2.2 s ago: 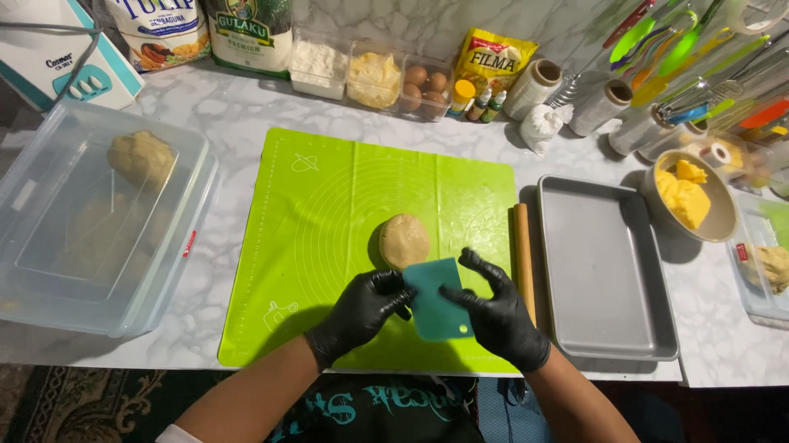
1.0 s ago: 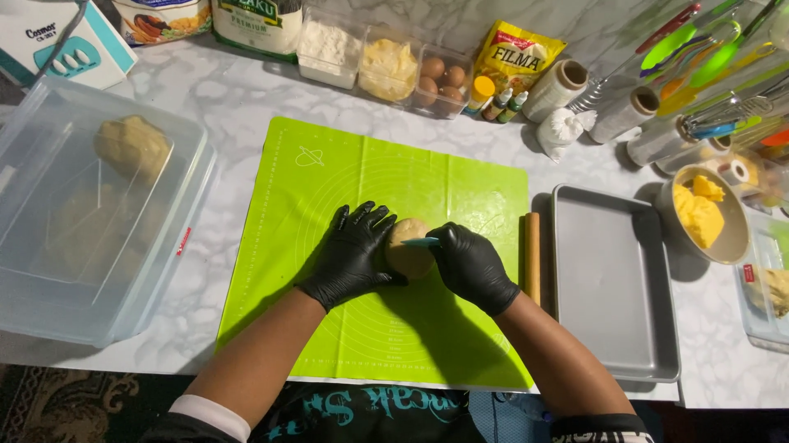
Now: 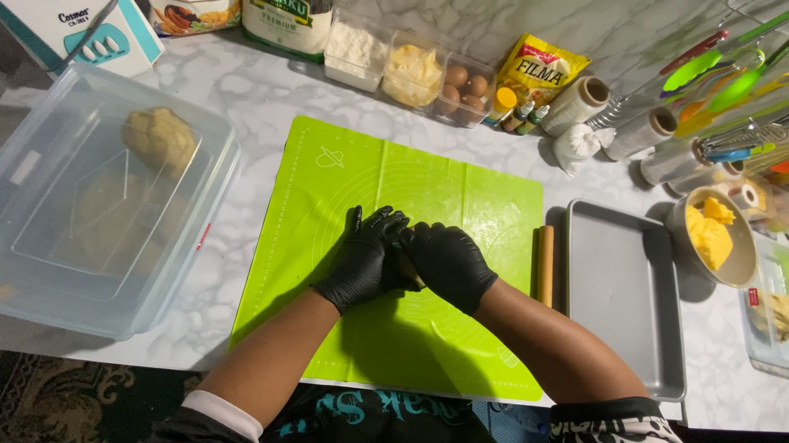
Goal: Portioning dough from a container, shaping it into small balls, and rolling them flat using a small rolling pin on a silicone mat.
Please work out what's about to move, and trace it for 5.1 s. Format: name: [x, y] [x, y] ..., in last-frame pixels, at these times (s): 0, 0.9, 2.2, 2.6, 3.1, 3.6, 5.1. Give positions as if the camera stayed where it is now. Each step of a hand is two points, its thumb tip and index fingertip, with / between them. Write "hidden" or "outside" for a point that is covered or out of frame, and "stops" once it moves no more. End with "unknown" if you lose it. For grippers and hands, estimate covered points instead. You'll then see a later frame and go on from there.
teal plastic dough scraper: [414, 246] [413, 249] [420, 246] [402, 245] [402, 246] [409, 249] [530, 242]
round dough ball: [411, 262] [417, 258] [422, 254] [413, 255] [412, 255] [416, 256] [435, 272]
left hand: [417, 282]/[408, 224] [409, 286]/[408, 228] [415, 275]/[408, 223] [407, 285]/[399, 205] [409, 283]/[398, 207] [408, 284]/[399, 211] [449, 257]/[432, 234]
right hand: [419, 246]/[418, 243] [432, 256]/[430, 249] [447, 252]/[445, 248] [417, 256]/[421, 249] [424, 252]/[425, 246] [433, 255]/[435, 252] [520, 249]/[544, 240]

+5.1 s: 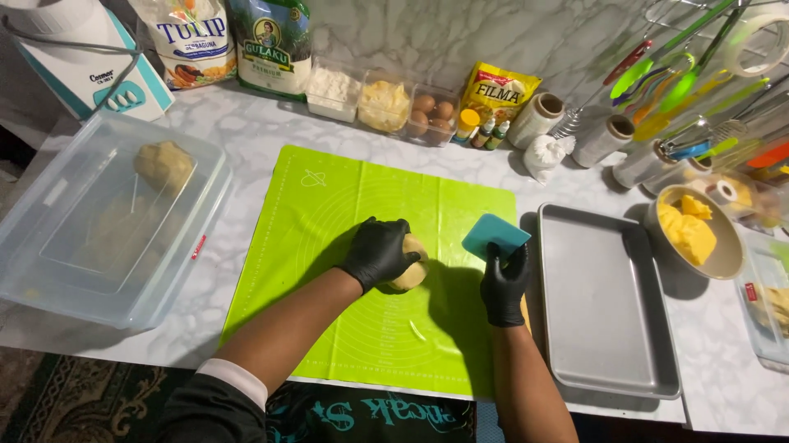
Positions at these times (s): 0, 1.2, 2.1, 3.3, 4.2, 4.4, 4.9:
teal plastic dough scraper: [496, 239] [475, 247] [511, 253] [498, 271] stops
oval dough piece: [411, 247] [322, 182] [307, 183] stops
left hand: [420, 256]/[405, 237] [341, 200]/[330, 158] [410, 288]/[408, 259] [406, 261]/[404, 245] [422, 279]/[420, 238] [410, 294]/[411, 235] [426, 303]/[425, 241]
right hand: [490, 247]/[511, 237] [477, 252]/[492, 231] [515, 264]/[533, 234] [385, 290]/[399, 231] [405, 237]/[390, 243] [403, 255]/[396, 257] [378, 288]/[390, 256]

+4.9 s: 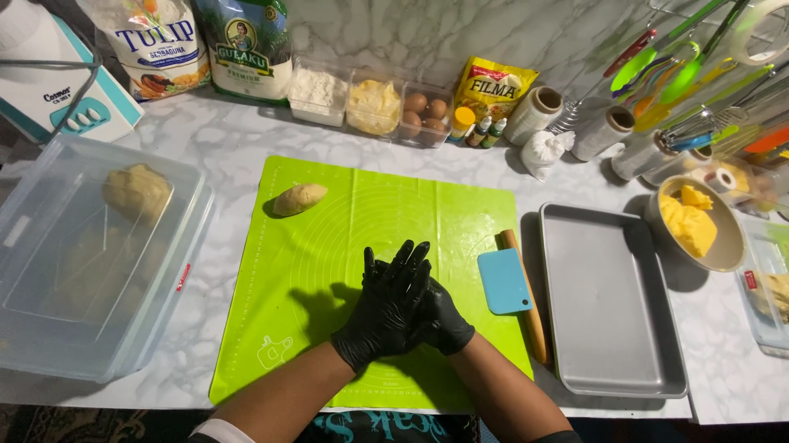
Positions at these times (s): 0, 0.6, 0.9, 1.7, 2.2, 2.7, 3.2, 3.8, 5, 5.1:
round dough ball: [415, 287] [411, 285] [423, 273] [414, 286] [423, 278] [407, 281] [392, 284] hidden [386, 274] [388, 273]
left hand: [434, 326]/[430, 261] [434, 314]/[403, 250] [437, 307]/[411, 239] [432, 325]/[405, 243] [391, 268]/[349, 217] [375, 262]/[332, 221] [353, 255]/[314, 218] [364, 255]/[330, 220] [354, 260]/[314, 217] [353, 260]/[314, 218]
right hand: [382, 310]/[392, 273] [410, 261]/[405, 253] [441, 246]/[418, 243] [399, 271]/[393, 264] [433, 246]/[419, 248] [372, 269]/[362, 229] [423, 235]/[430, 210] [351, 285]/[347, 255] [374, 234]/[372, 201] [422, 220]/[415, 196]

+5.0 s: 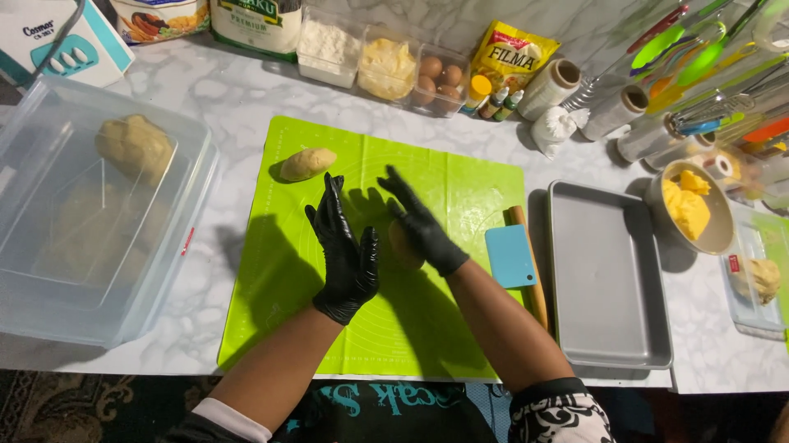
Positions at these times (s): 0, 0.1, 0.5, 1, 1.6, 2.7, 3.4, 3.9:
left hand: [372, 229]/[331, 182] [371, 228]/[332, 183] [376, 228]/[338, 181] [375, 228]/[337, 183] [367, 221]/[334, 181] [377, 227]/[340, 183] [373, 227]/[341, 183] [385, 230]/[358, 183]
right hand: [389, 203]/[386, 168] [437, 191]/[430, 165] [376, 249]/[378, 233] [400, 249]/[410, 196] [368, 225]/[369, 174] [403, 226]/[403, 210] [403, 213]/[398, 193] [371, 253]/[364, 231]

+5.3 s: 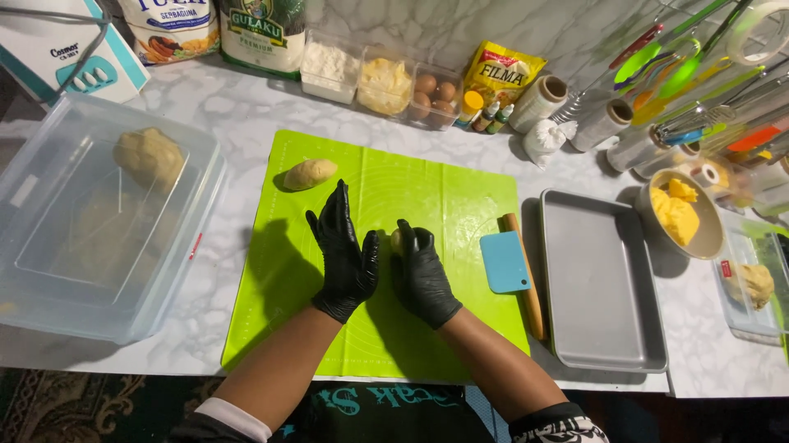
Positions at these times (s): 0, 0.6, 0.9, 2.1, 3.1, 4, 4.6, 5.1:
small wooden rolling pin: [528, 277] [528, 277] [528, 277] [528, 277] [525, 271] [522, 269] [482, 260] [405, 257]
left hand: [376, 230]/[346, 185] [370, 226]/[341, 183] [371, 225]/[345, 183] [370, 225]/[344, 184] [380, 234]/[359, 188] [389, 233]/[367, 190] [395, 264]/[399, 206] [380, 263]/[380, 247]
right hand: [396, 258]/[401, 219] [390, 250]/[382, 225] [390, 245]/[394, 209] [379, 235]/[385, 194] [491, 285]/[525, 279] [517, 292]/[529, 279] [487, 280]/[489, 265] [449, 267]/[433, 251]

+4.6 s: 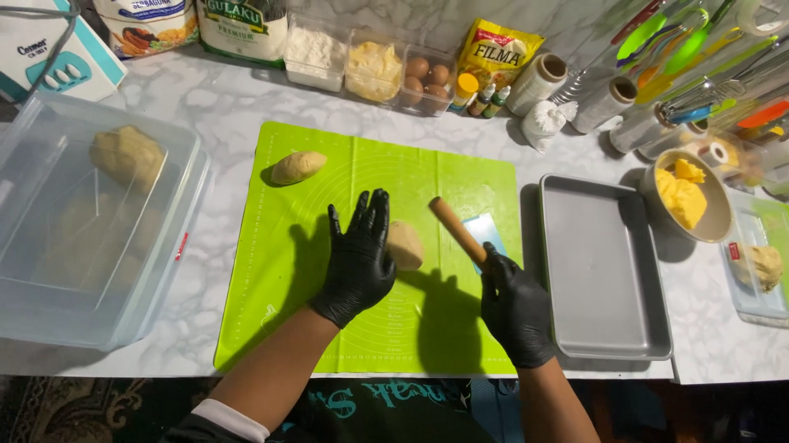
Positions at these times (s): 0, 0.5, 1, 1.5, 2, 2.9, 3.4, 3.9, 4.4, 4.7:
small wooden rolling pin: [477, 251] [399, 251] [413, 253] [408, 242] [407, 230] [408, 211] [407, 221] [403, 240] [403, 263] [403, 253]
left hand: [388, 257]/[389, 197] [372, 257]/[372, 240] [397, 239]/[394, 197] [388, 228]/[390, 187] [380, 211]/[383, 163] [384, 175]/[391, 157] [387, 199]/[397, 163] [386, 241]/[379, 193] [382, 295]/[376, 242] [385, 277]/[380, 222]
right hand: [482, 271]/[484, 256] [443, 259]/[426, 243] [438, 246]/[436, 217] [432, 232]/[426, 205] [437, 214]/[428, 183] [437, 181]/[439, 153] [430, 208]/[442, 205] [430, 241]/[437, 209] [430, 293]/[437, 250] [424, 274]/[437, 232]

